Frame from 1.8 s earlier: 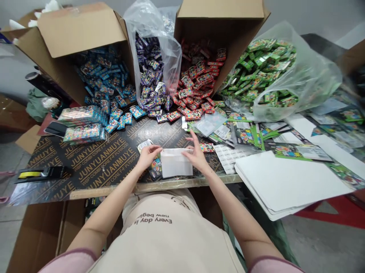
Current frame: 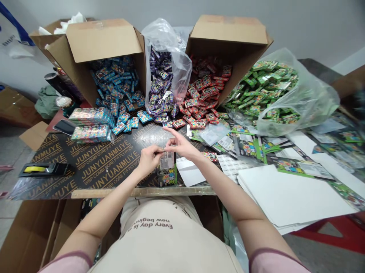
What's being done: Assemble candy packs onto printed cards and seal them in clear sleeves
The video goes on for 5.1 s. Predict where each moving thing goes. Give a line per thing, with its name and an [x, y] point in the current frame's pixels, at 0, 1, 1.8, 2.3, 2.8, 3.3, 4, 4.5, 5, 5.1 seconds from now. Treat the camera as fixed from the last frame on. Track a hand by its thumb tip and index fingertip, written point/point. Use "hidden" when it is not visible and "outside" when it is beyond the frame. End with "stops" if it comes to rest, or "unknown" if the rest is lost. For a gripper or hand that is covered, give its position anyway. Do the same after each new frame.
clear sleeve with printed card and candy packs: [167, 168] [150, 137] [157, 169] [157, 170] [157, 171] [157, 171] [154, 168] [90, 132] stops
small white sticker sheet: [191, 171] [191, 171] [191, 171] [191, 171] [191, 171] [191, 171] [191, 171] [191, 171] [191, 171] [255, 138]
left hand: [163, 153]/[165, 154] [133, 143]/[130, 140] [154, 154]/[152, 153] [154, 155]/[152, 156] [154, 160]/[157, 160] [155, 158]/[155, 160] [155, 166]/[154, 161] [94, 140]/[97, 131] [109, 149]/[93, 133] [115, 149]/[102, 134]
right hand: [164, 149]/[162, 127] [176, 137]/[181, 128] [161, 151]/[163, 139] [164, 152]/[167, 141] [169, 163]/[164, 158] [158, 153]/[161, 155] [166, 143]/[165, 139] [161, 160]/[162, 150] [232, 145]/[247, 136] [239, 147]/[241, 140]

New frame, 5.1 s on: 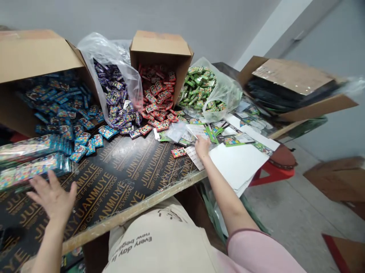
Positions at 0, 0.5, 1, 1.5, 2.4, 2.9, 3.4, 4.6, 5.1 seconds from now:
small white sticker sheet: [198, 133] [151, 146] stops
clear sleeve with green and black printed card: hidden [176, 134] [171, 137] [108, 169] [123, 197] [124, 192] [124, 178] [135, 185] [136, 185]
left hand: [76, 182]/[49, 171] [116, 183]/[110, 168] [123, 183]/[118, 169] [95, 176]/[90, 159] [128, 190]/[133, 173] [120, 177]/[126, 176] [117, 170]/[120, 173] [125, 172]/[126, 169] [126, 173]/[126, 173]
right hand: [197, 139]/[197, 132] [167, 144]/[171, 131] [172, 137]/[172, 136] [126, 180]/[129, 175] [125, 191]/[127, 182] [127, 175]/[126, 161] [128, 187]/[125, 179] [135, 163]/[137, 161] [132, 168]/[134, 167]

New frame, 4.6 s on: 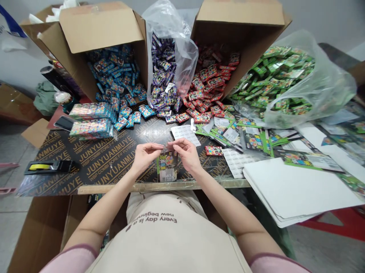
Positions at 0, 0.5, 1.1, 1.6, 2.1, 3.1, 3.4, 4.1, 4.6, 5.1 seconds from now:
clear sleeve with green and black printed card: [167, 165] [167, 166] [158, 156] [137, 162] [137, 162] [138, 161] [138, 157] [131, 159] [134, 159] [143, 159]
blue candy pack: [147, 111] [147, 111] [147, 111] [144, 108] [145, 143] [158, 158] hidden hidden hidden hidden
purple candy pack: hidden hidden hidden hidden [170, 118] [170, 118] [170, 118] [152, 148] [162, 146] [158, 154]
left hand: [162, 150]/[163, 148] [162, 152]/[162, 152] [147, 142]/[151, 133] [119, 149]/[116, 143] [138, 137]/[139, 140] [146, 170]/[145, 145] [146, 166]/[143, 141] [148, 149]/[149, 153] [152, 161]/[148, 145] [148, 167]/[145, 142]
right hand: [173, 146]/[174, 144] [170, 149]/[170, 149] [158, 135]/[154, 129] [145, 114]/[141, 110] [151, 147]/[151, 141] [159, 169]/[155, 147] [156, 159]/[154, 142] [156, 149]/[148, 130] [162, 156]/[162, 135] [159, 165]/[160, 139]

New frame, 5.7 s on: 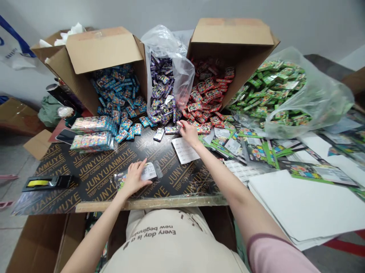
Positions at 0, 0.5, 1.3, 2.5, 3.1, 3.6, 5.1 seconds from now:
clear sleeve with green and black printed card: [139, 175] [132, 179] [141, 172] [145, 179] [147, 176] [143, 180] [165, 176]
red candy pack: [182, 125] [156, 163] [160, 168] hidden hidden hidden hidden
green candy pack: hidden hidden hidden [228, 116] [190, 138] [169, 160] [164, 156]
left hand: [150, 180]/[147, 159] [155, 163]/[156, 167] [149, 180]/[145, 156] [154, 181]/[155, 165] [166, 168]/[164, 160] [165, 167]/[164, 163] [155, 161]/[160, 162]
right hand: [181, 128]/[179, 121] [158, 176]/[156, 151] [162, 176]/[169, 151] [224, 119]/[232, 115] [188, 144]/[195, 134] [167, 167]/[168, 154] [170, 150]/[169, 150]

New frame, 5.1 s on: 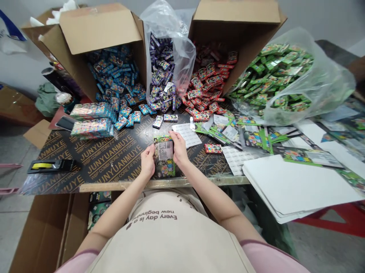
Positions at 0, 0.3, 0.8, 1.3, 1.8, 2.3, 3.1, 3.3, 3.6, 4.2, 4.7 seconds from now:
small white sticker sheet: [188, 135] [188, 135] [188, 135] [188, 135] [188, 133] [166, 143] [168, 156] [170, 156] [178, 157] [190, 157] [181, 162]
left hand: [155, 144]/[159, 146] [156, 141]/[156, 140] [163, 141]/[161, 140] [165, 146]/[165, 147] [154, 143]/[155, 137] [169, 138]/[159, 123] [162, 142]/[160, 144] [166, 144]/[163, 147] [168, 144]/[166, 146] [179, 144]/[178, 143] [157, 143]/[159, 140]
right hand: [169, 133]/[168, 133] [172, 135]/[173, 133] [171, 138]/[171, 138] [173, 142]/[171, 144] [187, 141]/[185, 134] [176, 149]/[172, 144] [183, 140]/[186, 126] [175, 143]/[171, 132] [185, 143]/[183, 132] [196, 151]/[198, 134] [175, 133]/[184, 112]

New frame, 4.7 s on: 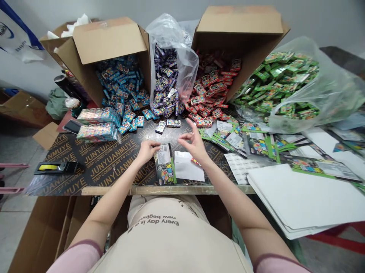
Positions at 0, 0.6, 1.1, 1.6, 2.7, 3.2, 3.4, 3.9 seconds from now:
clear sleeve with green and black printed card: [165, 164] [165, 168] [156, 150] [162, 163] [162, 168] [160, 170] [159, 169] [148, 159]
left hand: [160, 148]/[161, 145] [167, 151]/[163, 152] [148, 141]/[146, 140] [154, 154]/[150, 142] [161, 156]/[166, 157] [161, 157]/[161, 159] [164, 157]/[161, 159] [148, 159]/[149, 154]
right hand: [178, 139]/[187, 119] [164, 146]/[168, 127] [178, 137]/[187, 128] [166, 155]/[171, 129] [174, 154]/[174, 146] [161, 151]/[164, 154] [160, 152]/[163, 153] [176, 139]/[174, 138]

